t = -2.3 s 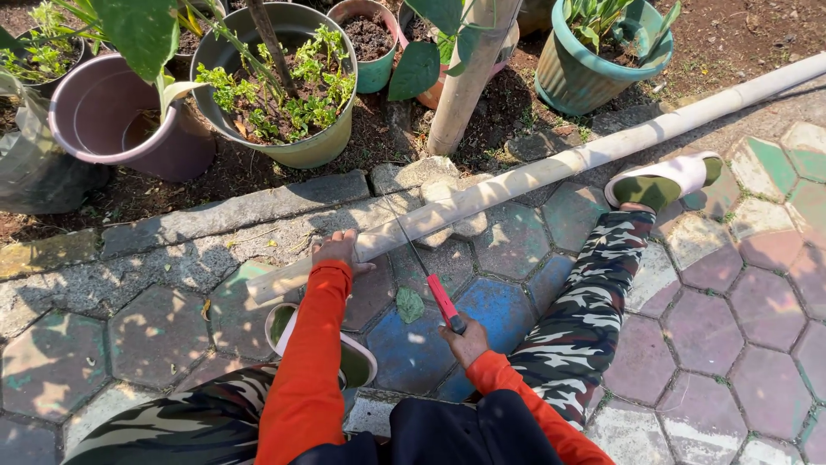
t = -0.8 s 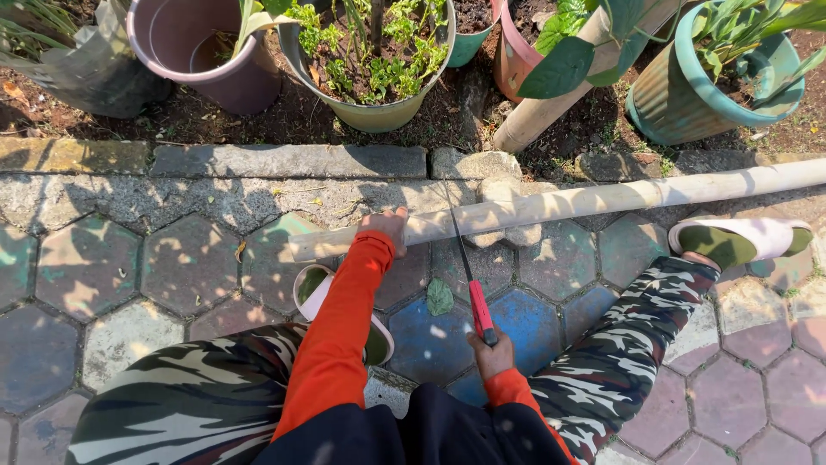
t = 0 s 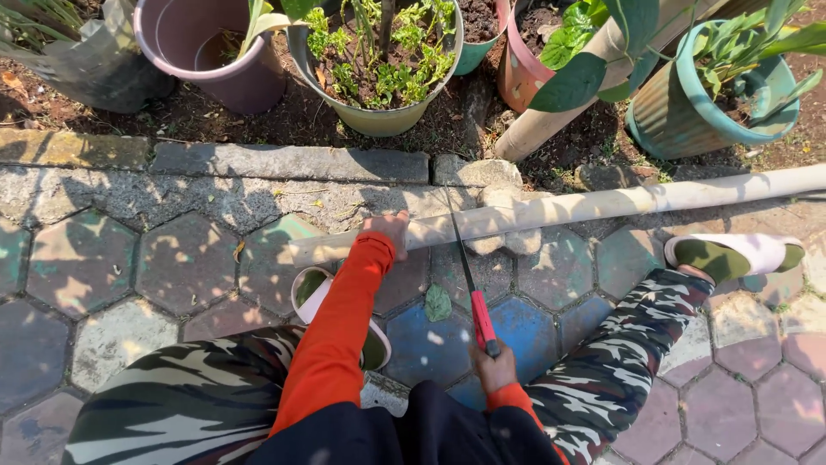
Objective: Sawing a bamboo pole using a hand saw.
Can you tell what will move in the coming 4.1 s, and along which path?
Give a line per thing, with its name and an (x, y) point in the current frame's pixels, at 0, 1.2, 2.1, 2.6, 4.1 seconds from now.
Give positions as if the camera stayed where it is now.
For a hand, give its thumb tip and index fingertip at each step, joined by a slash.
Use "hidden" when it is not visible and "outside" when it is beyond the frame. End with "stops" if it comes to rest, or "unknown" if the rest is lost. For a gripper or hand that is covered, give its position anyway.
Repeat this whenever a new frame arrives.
long bamboo pole: (568, 208) (561, 189) (567, 196) (567, 193) (570, 204)
red-handled hand saw: (474, 289) (473, 270) (475, 268) (464, 239) (468, 247)
right hand: (472, 342)/(478, 340) (474, 323)/(480, 328) (473, 324)/(479, 326) (468, 293)/(476, 299) (468, 305)/(475, 310)

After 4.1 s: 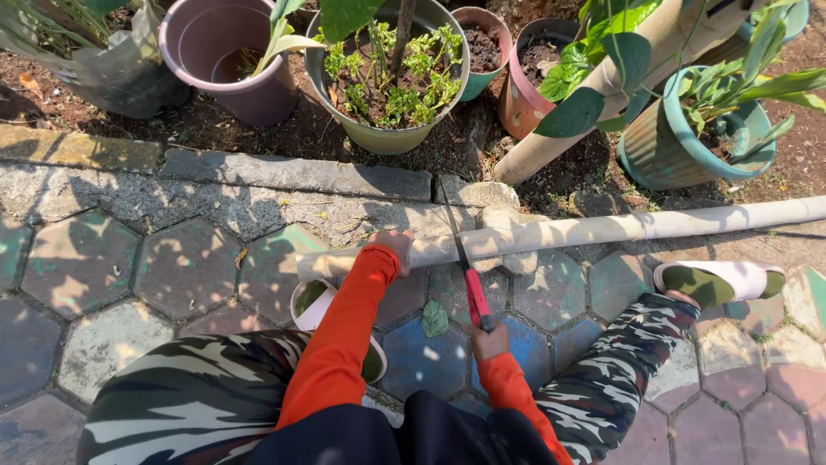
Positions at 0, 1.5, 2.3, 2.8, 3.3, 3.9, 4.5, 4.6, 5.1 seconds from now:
red-handled hand saw: (469, 269) (478, 297) (481, 302) (477, 281) (487, 278) (480, 295) (471, 263) (479, 286) (487, 297)
right hand: (466, 326)/(472, 331) (477, 352)/(484, 358) (481, 358)/(490, 365) (478, 342)/(484, 347) (491, 335)/(499, 342) (479, 346)/(486, 352) (471, 321)/(479, 328) (477, 336)/(484, 341) (486, 353)/(493, 359)

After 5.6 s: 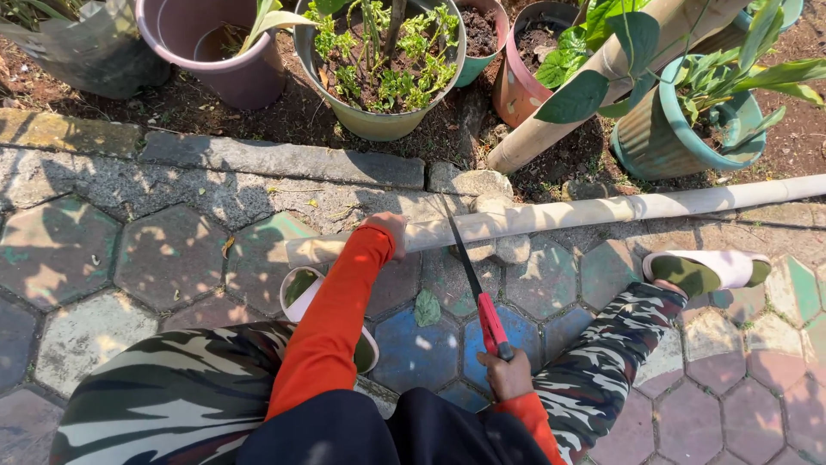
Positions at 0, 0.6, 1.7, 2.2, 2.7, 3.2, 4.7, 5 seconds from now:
red-handled hand saw: (480, 293) (460, 243) (446, 271) (448, 271) (472, 278) (463, 279) (471, 270) (472, 268)
left hand: (395, 254)/(392, 233) (395, 254)/(395, 227) (395, 261)/(383, 225) (397, 261)/(379, 226) (392, 252)/(360, 217) (355, 225)/(332, 224) (379, 231)/(337, 223) (381, 232)/(334, 218)
right hand: (479, 354)/(488, 359) (462, 299)/(469, 307) (458, 326)/(470, 324) (458, 326)/(471, 326) (464, 323)/(460, 332) (465, 325)/(464, 331) (465, 319)/(468, 326) (467, 317)/(477, 327)

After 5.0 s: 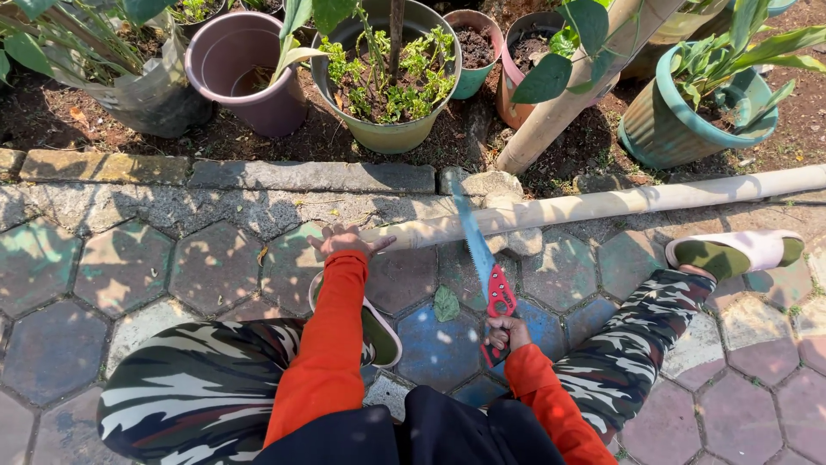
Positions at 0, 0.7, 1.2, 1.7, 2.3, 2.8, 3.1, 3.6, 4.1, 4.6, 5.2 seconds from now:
long bamboo pole: (578, 207) (583, 205) (633, 209) (620, 208) (560, 208) (552, 208) (538, 207) (537, 205) stops
red-handled hand saw: (490, 270) (470, 278) (552, 274) (565, 288) (557, 287) (468, 279) (435, 277) (428, 278) (438, 275) (443, 286) (441, 285)
left hand: (395, 239)/(353, 232) (397, 241)/(355, 228) (392, 236)/(356, 245) (315, 227)/(290, 247) (397, 249)/(385, 196) (393, 240)/(366, 217) (395, 249)/(362, 221) (406, 254)/(375, 233) (409, 254)/(386, 228) (410, 256)/(390, 233) (408, 255)/(388, 235)
right hand: (491, 318)/(501, 328) (485, 324)/(498, 332) (534, 325)/(538, 333) (539, 337)/(548, 348) (534, 334)/(542, 344) (471, 335)/(475, 339) (442, 334)/(452, 336) (435, 336)/(444, 341) (443, 331)/(450, 340) (448, 341)/(455, 347) (446, 340)/(452, 343)

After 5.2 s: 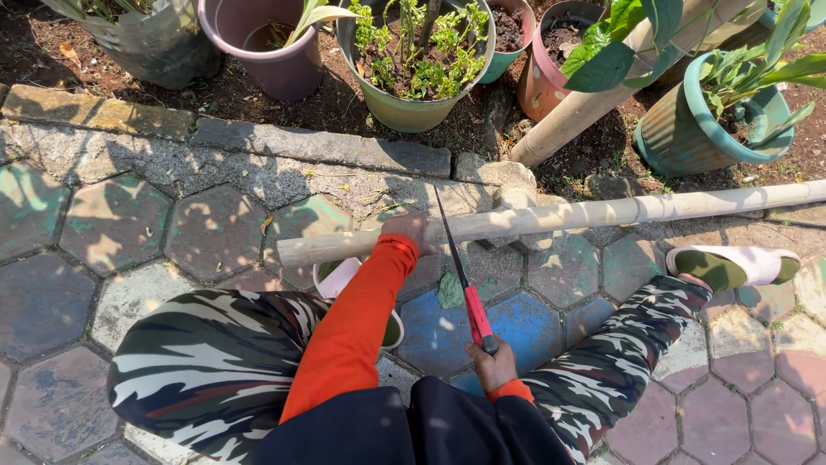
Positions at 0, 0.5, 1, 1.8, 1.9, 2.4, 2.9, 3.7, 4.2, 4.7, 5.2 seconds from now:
red-handled hand saw: (467, 287) (470, 289) (459, 254) (454, 249) (453, 241) (459, 264) (461, 277) (464, 281) (464, 278) (448, 248) (449, 253)
left hand: (435, 253)/(415, 230) (437, 253)/(418, 230) (434, 257)/(418, 237) (435, 262)/(420, 244) (435, 264)/(421, 245) (434, 264)/(419, 244) (430, 261)/(416, 241) (427, 262)/(413, 242) (426, 264)/(416, 244) (429, 263)/(416, 244) (432, 270)/(413, 250)
right hand: (468, 343)/(472, 346) (470, 346)/(474, 345) (461, 311)/(467, 316) (459, 305)/(466, 311) (456, 299)/(463, 306) (464, 320)/(471, 325) (467, 336)/(474, 342) (473, 340)/(477, 344) (474, 337)/(478, 342) (457, 306)/(465, 315) (455, 309)/(464, 316)

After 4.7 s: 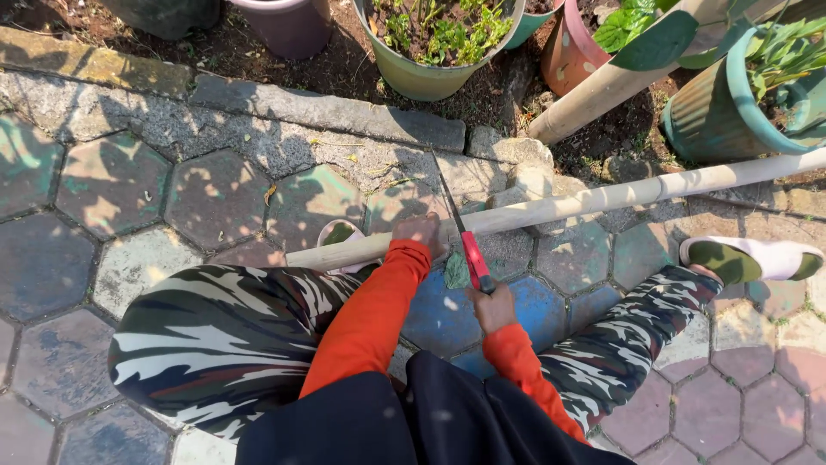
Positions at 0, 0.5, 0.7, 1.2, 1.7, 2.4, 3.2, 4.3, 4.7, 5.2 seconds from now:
long bamboo pole: (585, 201) (587, 206) (581, 206) (583, 207) (583, 207) (583, 199) (582, 210) (585, 211) (585, 221) (589, 212)
red-handled hand saw: (465, 232) (466, 238) (474, 283) (467, 251) (463, 236) (472, 251) (477, 279) (485, 283) (465, 257) (476, 260)
left hand: (443, 247)/(431, 224) (447, 255)/(428, 231) (446, 255)/(428, 233) (448, 258)/(428, 239) (446, 258)/(428, 238) (444, 252)/(430, 231) (443, 255)/(430, 232) (444, 257)/(425, 240) (444, 259)/(429, 236) (440, 249)/(429, 228)
right hand: (469, 294)/(476, 304) (467, 297)/(475, 304) (476, 340)/(483, 339) (469, 309)/(476, 316) (464, 294)/(473, 299) (471, 310)/(478, 315) (481, 337)/(486, 328) (488, 347)/(492, 353) (467, 313)/(476, 317) (480, 322)/(485, 325)

